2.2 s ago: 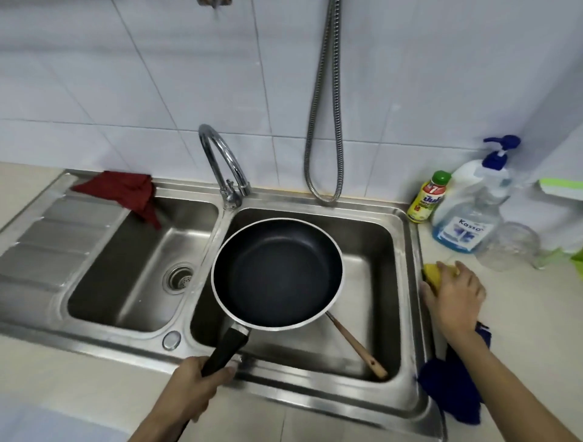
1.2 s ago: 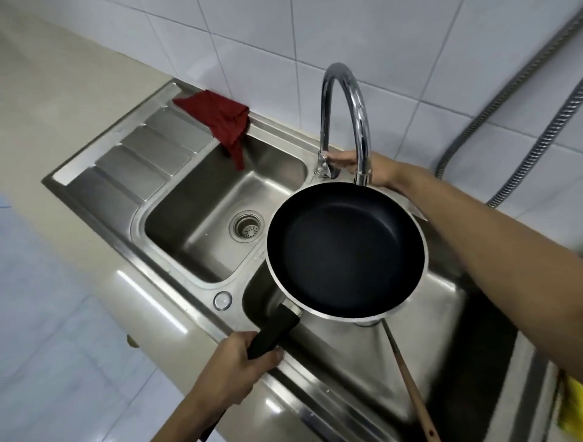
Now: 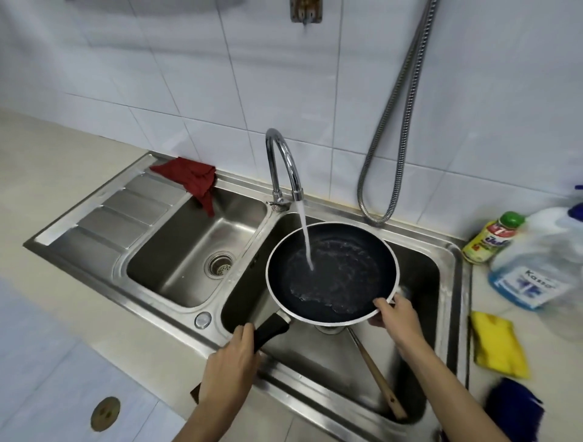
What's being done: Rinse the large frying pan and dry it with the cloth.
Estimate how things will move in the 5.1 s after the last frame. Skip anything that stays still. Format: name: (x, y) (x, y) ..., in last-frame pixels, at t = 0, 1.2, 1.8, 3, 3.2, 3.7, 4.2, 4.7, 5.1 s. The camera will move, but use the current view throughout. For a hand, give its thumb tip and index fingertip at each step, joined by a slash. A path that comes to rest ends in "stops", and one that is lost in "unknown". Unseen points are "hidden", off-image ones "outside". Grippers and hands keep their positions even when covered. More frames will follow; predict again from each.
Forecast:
large purple frying pan: (332, 274) (289, 281) (324, 297) (300, 277) (298, 276) (319, 283) (352, 304) (365, 346) (372, 329)
dark blue cloth: (515, 410) (515, 410) (515, 410) (515, 410) (515, 410) (515, 410) (515, 410) (500, 431) (496, 420)
left hand: (260, 350)/(256, 339) (262, 351)/(259, 366) (277, 357)/(278, 366) (266, 344)/(261, 349) (265, 347)/(260, 348) (252, 347)/(250, 338) (315, 351)/(293, 373) (288, 400)/(283, 386) (300, 394)/(299, 376)
right hand: (377, 300)/(373, 299) (323, 268)/(340, 269) (338, 249)/(344, 255) (269, 204)/(272, 204) (277, 195)/(280, 193) (355, 284)/(365, 286) (400, 370)/(407, 343) outside outside/(522, 437)

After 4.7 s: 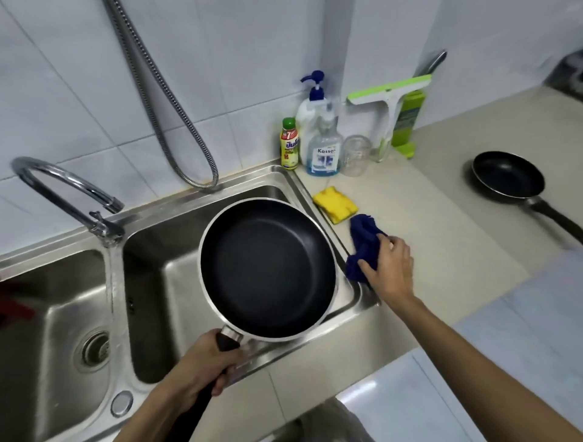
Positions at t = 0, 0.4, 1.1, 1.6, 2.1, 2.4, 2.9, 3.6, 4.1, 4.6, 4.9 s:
large purple frying pan: (268, 270) (262, 255) (251, 242) (278, 262) (248, 249) (268, 254) (249, 241) (228, 254) (256, 262) (249, 266) (236, 265)
dark blue cloth: (365, 246) (360, 244) (279, 267) (234, 220) (240, 286) (218, 238) (246, 285) (256, 251) (218, 226) (221, 305) (228, 223)
left hand: (249, 358)/(237, 355) (253, 345)/(242, 335) (253, 341)/(244, 328) (264, 363)/(257, 343) (246, 347)/(239, 327) (255, 351)/(248, 335) (243, 335)/(234, 318) (246, 345)/(234, 332) (260, 357)/(252, 346) (247, 359)/(240, 344) (247, 356)/(239, 346)
right hand: (360, 262)/(379, 237) (367, 261)/(373, 239) (293, 279)/(282, 260) (248, 235)/(246, 215) (248, 307)/(229, 277) (239, 243)/(214, 219) (268, 294)/(235, 284) (255, 279)/(251, 238) (227, 249)/(221, 220) (226, 316)/(208, 292) (239, 243)/(228, 217)

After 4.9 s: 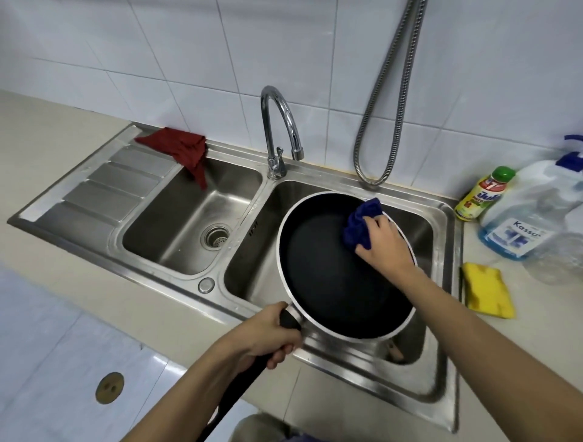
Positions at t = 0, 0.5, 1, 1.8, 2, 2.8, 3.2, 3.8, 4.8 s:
large purple frying pan: (347, 267) (349, 280) (341, 250) (387, 261) (388, 266) (377, 295) (350, 280) (367, 301) (381, 265)
dark blue cloth: (362, 224) (303, 249) (326, 290) (358, 306) (450, 301) (358, 224) (425, 292) (318, 239) (490, 310)
left hand: (300, 344)/(299, 329) (289, 339)/(287, 324) (289, 320)/(288, 302) (310, 308)/(310, 294) (309, 300)/(315, 286) (277, 324)/(294, 300) (269, 306)/(279, 284) (283, 306)/(298, 289) (292, 301)/(297, 281)
right hand: (359, 249)/(367, 221) (309, 270)/(311, 236) (327, 312)/(329, 280) (356, 319)/(361, 278) (453, 328)/(473, 274) (358, 235)/(370, 220) (421, 296)/(428, 282) (317, 248)/(327, 233) (484, 322)/(515, 309)

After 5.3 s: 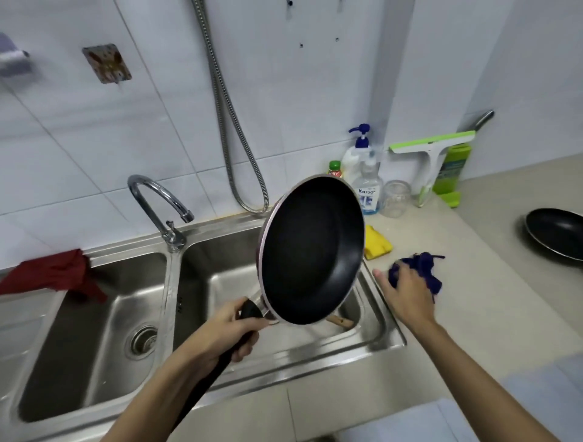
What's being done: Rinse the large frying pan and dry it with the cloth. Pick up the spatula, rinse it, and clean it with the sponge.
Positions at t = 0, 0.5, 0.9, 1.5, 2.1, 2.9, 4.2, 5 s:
large purple frying pan: (311, 250) (459, 272) outside outside outside outside outside hidden
left hand: (269, 324)/(263, 321) (380, 355)/(371, 349) (571, 407)/(572, 398) outside outside outside outside outside
right hand: (373, 273)/(388, 279) (560, 311)/(574, 340) outside outside outside outside outside outside/(542, 334)

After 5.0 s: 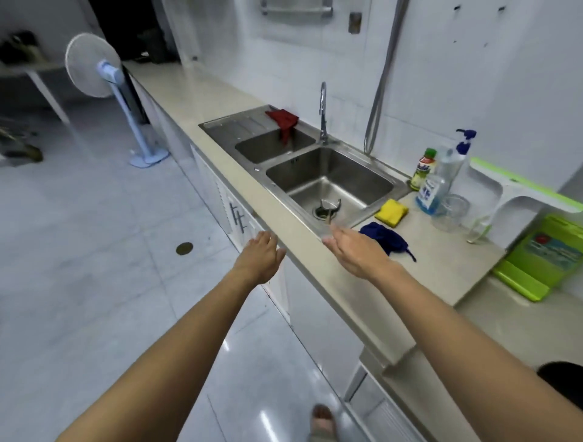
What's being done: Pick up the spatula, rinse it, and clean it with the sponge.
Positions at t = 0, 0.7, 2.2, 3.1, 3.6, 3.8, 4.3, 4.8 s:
metal spatula with wooden handle: (329, 215) (329, 215) (325, 204) (290, 152) (293, 136) (297, 139) (292, 142) (296, 154)
left hand: (282, 243)/(273, 231) (316, 216)/(311, 217) (323, 216)/(323, 217) (274, 141)/(266, 147) (274, 125)/(269, 132) (278, 128)/(272, 134) (272, 132)/(267, 135) (271, 145)/(268, 149)
right hand: (326, 235)/(334, 230) (343, 211)/(345, 204) (340, 217)/(341, 224) (324, 142)/(325, 143) unknown

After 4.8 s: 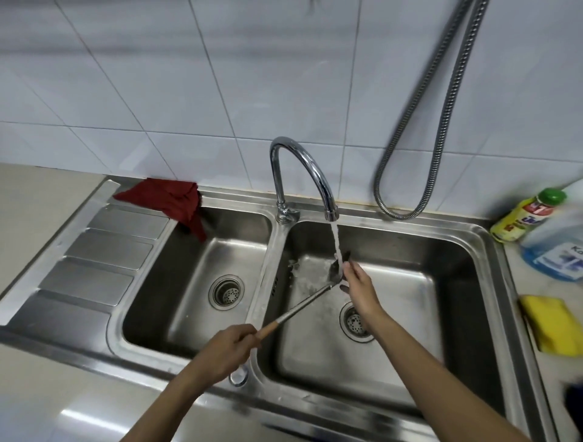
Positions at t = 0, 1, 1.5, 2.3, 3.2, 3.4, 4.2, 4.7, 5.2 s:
yellow sponge: (553, 324) (553, 324) (553, 324) (553, 324) (553, 324) (546, 314) (447, 288) (408, 270) (425, 268)
metal spatula with wooden handle: (303, 303) (306, 311) (300, 311) (269, 287) (334, 318) (381, 325) (456, 345) (432, 325) (437, 326)
chrome faucet handle: (288, 214) (288, 214) (288, 214) (284, 212) (300, 213) stops
left hand: (256, 339)/(259, 355) (270, 329)/(263, 332) (261, 339)/(254, 344) (237, 317)/(231, 326) (305, 340)/(295, 354) (349, 351)/(343, 363) (419, 378)/(412, 395) (400, 351)/(394, 360) (405, 350)/(399, 354)
right hand: (343, 263)/(337, 258) (343, 308)/(337, 276) (329, 309)/(317, 278) (285, 219)/(277, 213) (455, 303)/(452, 299) (546, 337)/(565, 316) (462, 311)/(461, 284) (437, 290)/(423, 266) (442, 286)/(433, 269)

